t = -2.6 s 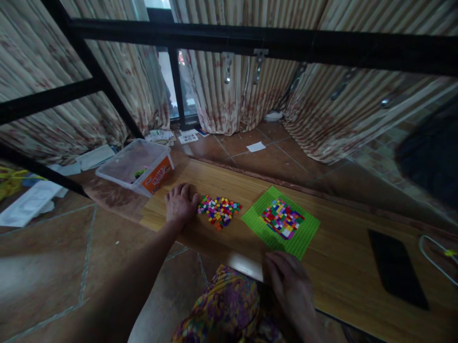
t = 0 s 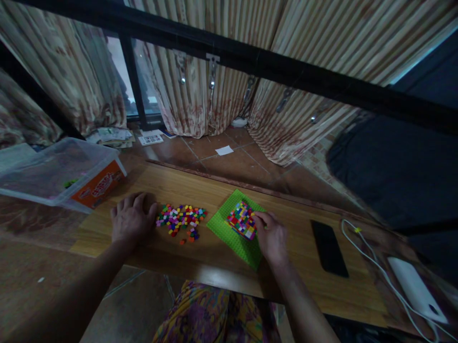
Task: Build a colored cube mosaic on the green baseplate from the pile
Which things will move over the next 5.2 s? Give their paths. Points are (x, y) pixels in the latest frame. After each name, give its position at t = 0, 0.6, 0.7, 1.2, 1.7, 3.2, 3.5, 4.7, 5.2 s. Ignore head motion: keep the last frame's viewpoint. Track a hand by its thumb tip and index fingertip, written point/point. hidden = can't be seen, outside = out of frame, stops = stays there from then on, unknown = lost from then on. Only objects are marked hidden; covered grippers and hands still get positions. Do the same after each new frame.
right hand: (256, 216)/(251, 216) (251, 213)/(250, 213) (251, 213)/(252, 212) (251, 209)/(250, 208) (250, 210)/(249, 209) (179, 211)/(174, 212) (180, 213)/(176, 212) stops

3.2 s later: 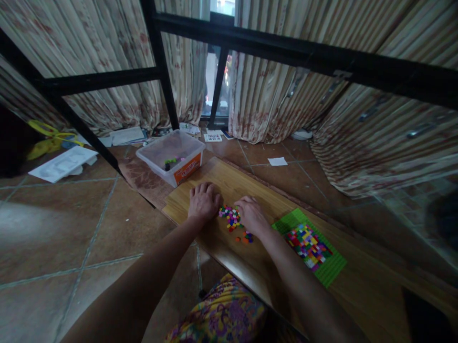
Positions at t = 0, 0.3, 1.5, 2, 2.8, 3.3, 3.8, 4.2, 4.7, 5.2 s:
small yellow cube: hidden hidden hidden (237, 209) (300, 243) (321, 245) (315, 238) hidden hidden hidden
right hand: (239, 207)/(232, 207) (239, 210)/(234, 207) (238, 208)/(236, 211) (237, 210)/(235, 209) (307, 244)/(297, 239) (328, 247)/(320, 246) (319, 241)/(315, 240) (316, 240)/(315, 233) (328, 245)/(327, 239) (258, 248)/(253, 241)

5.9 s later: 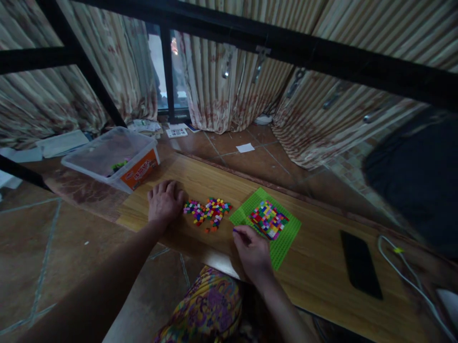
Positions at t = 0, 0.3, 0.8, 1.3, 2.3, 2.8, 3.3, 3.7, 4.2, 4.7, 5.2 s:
small purple cube: (235, 231) (275, 221) (269, 214) (271, 216) hidden hidden hidden hidden hidden hidden hidden
small dark purple cube: hidden hidden hidden hidden hidden (219, 226) (226, 230) (226, 231) (277, 217) stops
right hand: (237, 233)/(233, 231) (278, 225)/(274, 222) (272, 215)/(267, 214) (272, 217)/(269, 217) (281, 229)/(277, 225) (224, 230)/(217, 228) (228, 232)/(223, 231) (230, 232)/(225, 233) (283, 222)/(275, 218) (274, 218)/(270, 220) (275, 219)/(271, 218)

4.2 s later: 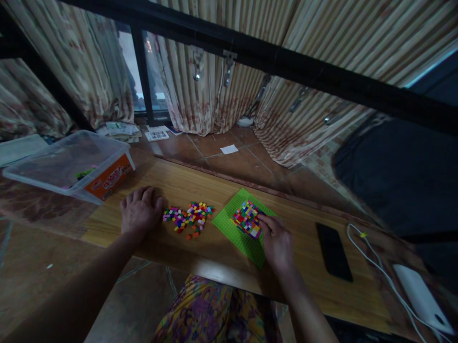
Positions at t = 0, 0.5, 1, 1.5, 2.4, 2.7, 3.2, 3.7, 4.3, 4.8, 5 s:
small orange cube: hidden hidden hidden hidden hidden hidden hidden (194, 238) (194, 237) (222, 232) (230, 230)
right hand: (263, 221)/(256, 218) (255, 218)/(252, 220) (256, 219)/(253, 218) (259, 213)/(260, 211) unknown

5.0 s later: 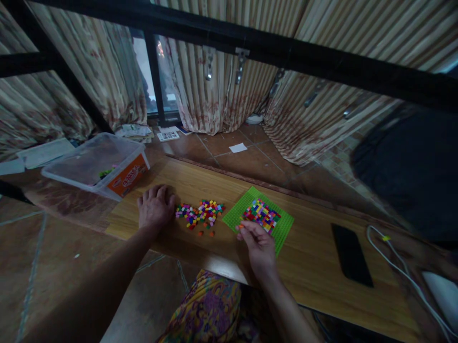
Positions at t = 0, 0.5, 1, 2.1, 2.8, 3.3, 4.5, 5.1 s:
small orange cube: (240, 227) (260, 223) (282, 221) (261, 214) (261, 216) (260, 214) hidden hidden
small orange cube: (212, 233) (212, 233) (212, 233) (212, 233) (212, 233) (212, 233) (256, 227) (263, 218)
right hand: (242, 228)/(240, 225) (263, 226)/(260, 223) (282, 224)/(281, 222) (263, 216)/(259, 215) (263, 217)/(260, 217) (262, 218)/(257, 216) (258, 232)/(254, 229) (264, 217)/(263, 219)

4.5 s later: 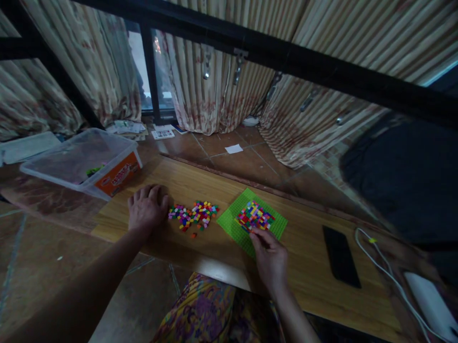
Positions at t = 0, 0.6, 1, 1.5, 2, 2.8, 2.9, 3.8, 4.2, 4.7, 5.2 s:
small orange cube: (251, 230) (258, 221) (257, 218) (255, 218) hidden hidden hidden hidden hidden hidden hidden
small orange cube: (194, 235) (194, 235) (194, 235) (194, 235) (194, 235) (206, 242) (222, 239) (254, 218) (254, 218) (253, 218) hidden
right hand: (253, 234)/(249, 232) (260, 220)/(258, 221) (259, 221)/(255, 219) (259, 222)/(254, 221) (230, 243)/(225, 241) (209, 245)/(204, 245) (225, 243)/(219, 241) (257, 220)/(254, 218) (257, 222)/(254, 220) (255, 220)/(253, 221) (257, 224)/(252, 219)

